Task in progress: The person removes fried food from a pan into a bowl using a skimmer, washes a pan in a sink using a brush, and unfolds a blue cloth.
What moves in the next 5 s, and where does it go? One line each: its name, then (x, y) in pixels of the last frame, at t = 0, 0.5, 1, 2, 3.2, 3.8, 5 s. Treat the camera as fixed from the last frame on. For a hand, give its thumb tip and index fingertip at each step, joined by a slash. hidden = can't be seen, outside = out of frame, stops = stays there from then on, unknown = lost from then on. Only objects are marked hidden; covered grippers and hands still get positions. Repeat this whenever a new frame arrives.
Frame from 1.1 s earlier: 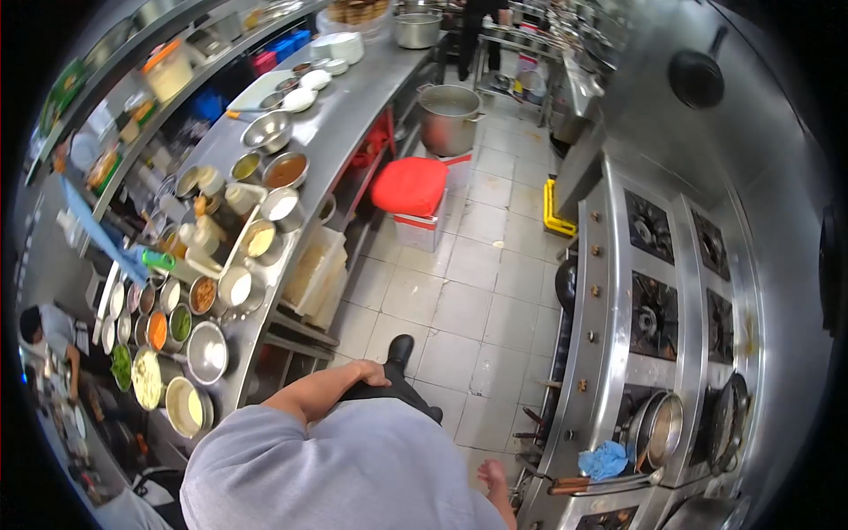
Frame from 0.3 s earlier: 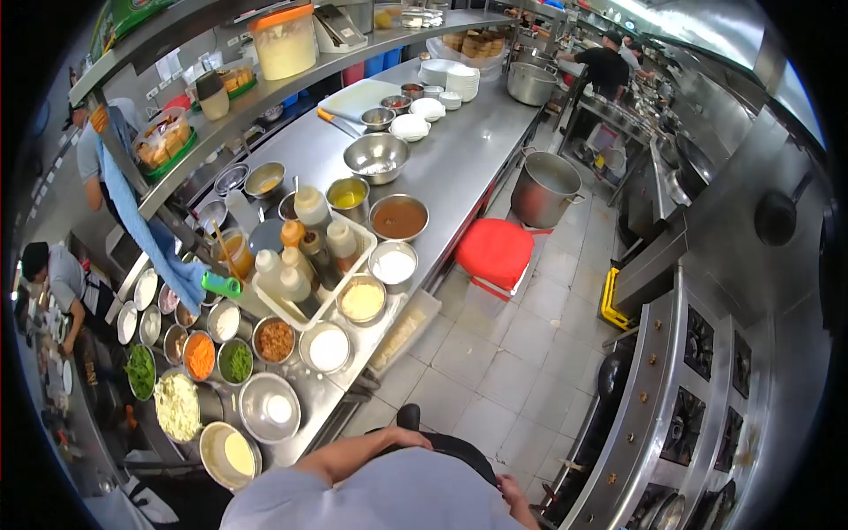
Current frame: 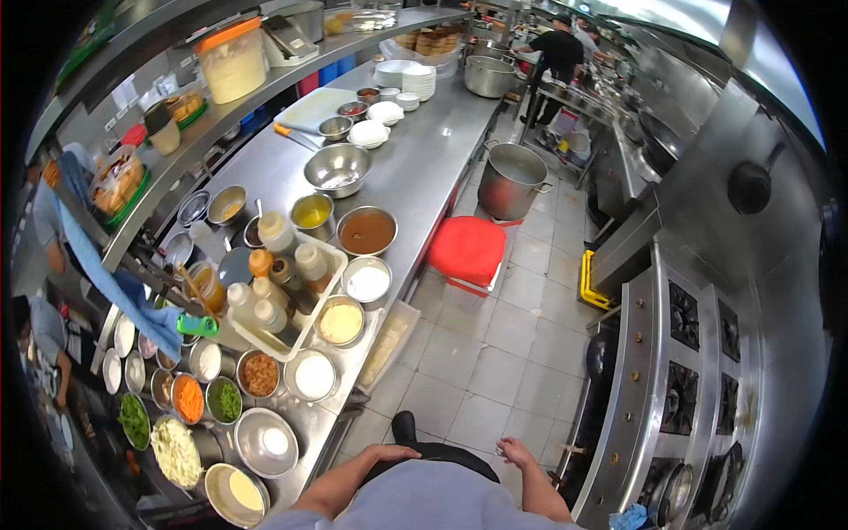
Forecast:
blue cloth: (628, 518) (628, 518) (628, 518) (628, 518) (560, 445) (567, 453) (582, 414)
left hand: (420, 452)/(419, 455) (398, 444)/(380, 452) (431, 424)/(426, 420) (467, 438)/(463, 435) (572, 458)/(587, 446) (580, 441)/(581, 440) (602, 372)/(599, 375)
right hand: (497, 440)/(500, 440) (496, 471)/(487, 478) (500, 508)/(493, 512) (547, 519)/(546, 518) (590, 462)/(583, 462) (599, 464)/(592, 471) (637, 445)/(634, 436)

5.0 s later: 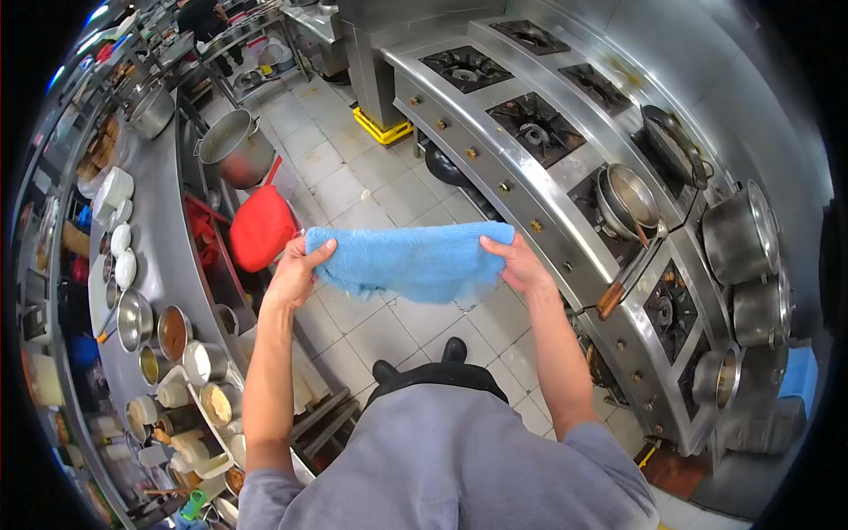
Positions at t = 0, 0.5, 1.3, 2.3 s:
blue cloth: (411, 260) (396, 210) (380, 141) (451, 232)
left hand: (334, 239)/(339, 241) (286, 193)/(279, 193) (235, 130)/(231, 112) (423, 219)/(410, 219)
right hand: (483, 235)/(475, 228) (485, 169)/(493, 140) (502, 97)/(502, 90) (509, 206)/(510, 208)

